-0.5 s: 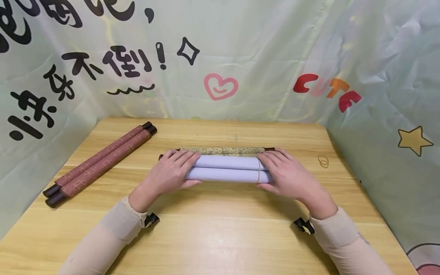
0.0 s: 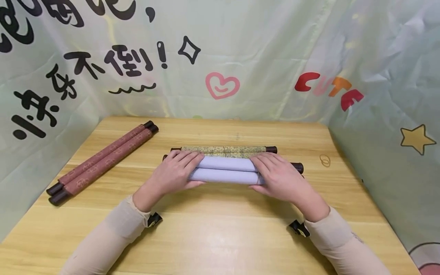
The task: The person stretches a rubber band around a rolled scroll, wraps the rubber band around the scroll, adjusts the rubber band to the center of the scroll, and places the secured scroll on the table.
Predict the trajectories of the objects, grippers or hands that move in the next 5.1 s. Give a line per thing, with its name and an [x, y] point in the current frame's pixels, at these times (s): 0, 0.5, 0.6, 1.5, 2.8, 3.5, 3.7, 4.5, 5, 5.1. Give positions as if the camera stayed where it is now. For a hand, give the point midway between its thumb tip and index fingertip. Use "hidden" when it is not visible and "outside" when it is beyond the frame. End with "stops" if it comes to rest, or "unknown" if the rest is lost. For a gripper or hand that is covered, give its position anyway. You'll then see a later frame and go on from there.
tan rubber band: [258, 177] [257, 169] [257, 169] [253, 172] [250, 171] [248, 177] [247, 176] [244, 176] [243, 170] [242, 170]
right hand: [255, 173] [259, 172] [258, 171] [253, 174] [253, 172] [244, 174] [242, 172] [241, 173] [245, 171] [246, 171]

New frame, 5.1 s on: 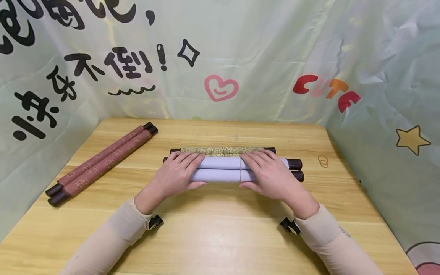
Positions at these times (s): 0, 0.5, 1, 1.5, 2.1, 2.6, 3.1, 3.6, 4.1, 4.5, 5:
lavender rolled scroll: [232, 170] [235, 174] [234, 172] [235, 175] [228, 168] [225, 163] [223, 163] [221, 167] [220, 173] [222, 173] [224, 171]
tan rubber band: [241, 170] [238, 178] [238, 173] [237, 177] [229, 168] [225, 163] [223, 163] [221, 167] [220, 173] [222, 173] [224, 171]
left hand: [209, 170] [212, 174] [211, 172] [212, 175] [206, 169] [200, 166] [199, 166] [199, 168] [200, 174] [202, 175] [204, 173]
right hand: [244, 172] [235, 177] [240, 174] [234, 178] [248, 171] [255, 166] [253, 166] [250, 169] stops

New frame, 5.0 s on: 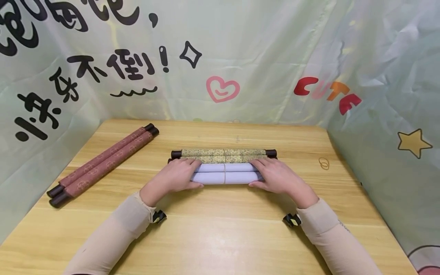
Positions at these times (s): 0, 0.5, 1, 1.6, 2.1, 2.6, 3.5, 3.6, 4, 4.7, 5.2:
right hand: [253, 173] [254, 175] [253, 175] [252, 175] [251, 176] [252, 176] [260, 171] [263, 168] [282, 157] [317, 156] [323, 165]

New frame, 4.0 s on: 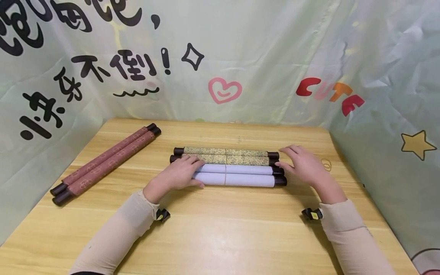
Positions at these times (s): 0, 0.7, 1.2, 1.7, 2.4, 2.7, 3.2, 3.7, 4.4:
tan rubber band: [327, 165] [326, 165] [326, 165] [324, 164] [315, 163] [309, 159] [288, 150] [274, 154] [244, 150]
right hand: [283, 157] [318, 157] [325, 166] [329, 167] [322, 162] [316, 156] [298, 149] [280, 148] [255, 149]

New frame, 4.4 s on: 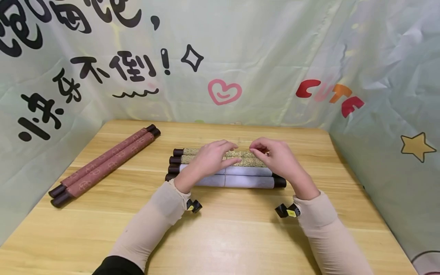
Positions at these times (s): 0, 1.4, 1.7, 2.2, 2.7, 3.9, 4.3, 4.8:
tan rubber band: [244, 152] [243, 151] [245, 150] [249, 146] [254, 147] [261, 147] stops
left hand: [243, 154] [245, 156] [244, 156] [242, 156] [239, 155] [187, 140] [172, 136] [161, 137]
right hand: [254, 151] [250, 151] [254, 148] [263, 143] [264, 141] [267, 140] stops

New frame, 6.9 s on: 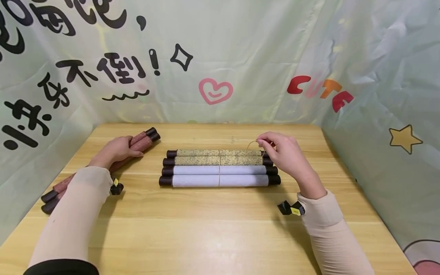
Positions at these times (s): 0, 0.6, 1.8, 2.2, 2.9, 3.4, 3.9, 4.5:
dark red patterned scroll: [106, 166] [119, 158] [149, 159] [160, 162] [175, 168] [181, 172] [187, 176] [186, 180]
tan rubber band: [256, 149] [254, 149] [251, 154] [245, 156] [230, 162] [236, 166] [236, 169] [242, 178]
left hand: [141, 148] [152, 144] [182, 148] [192, 152] [208, 165] [213, 171] [217, 176] [223, 186]
right hand: [262, 142] [261, 143] [253, 149] [248, 153] [237, 158] [241, 152] [239, 153] [245, 151]

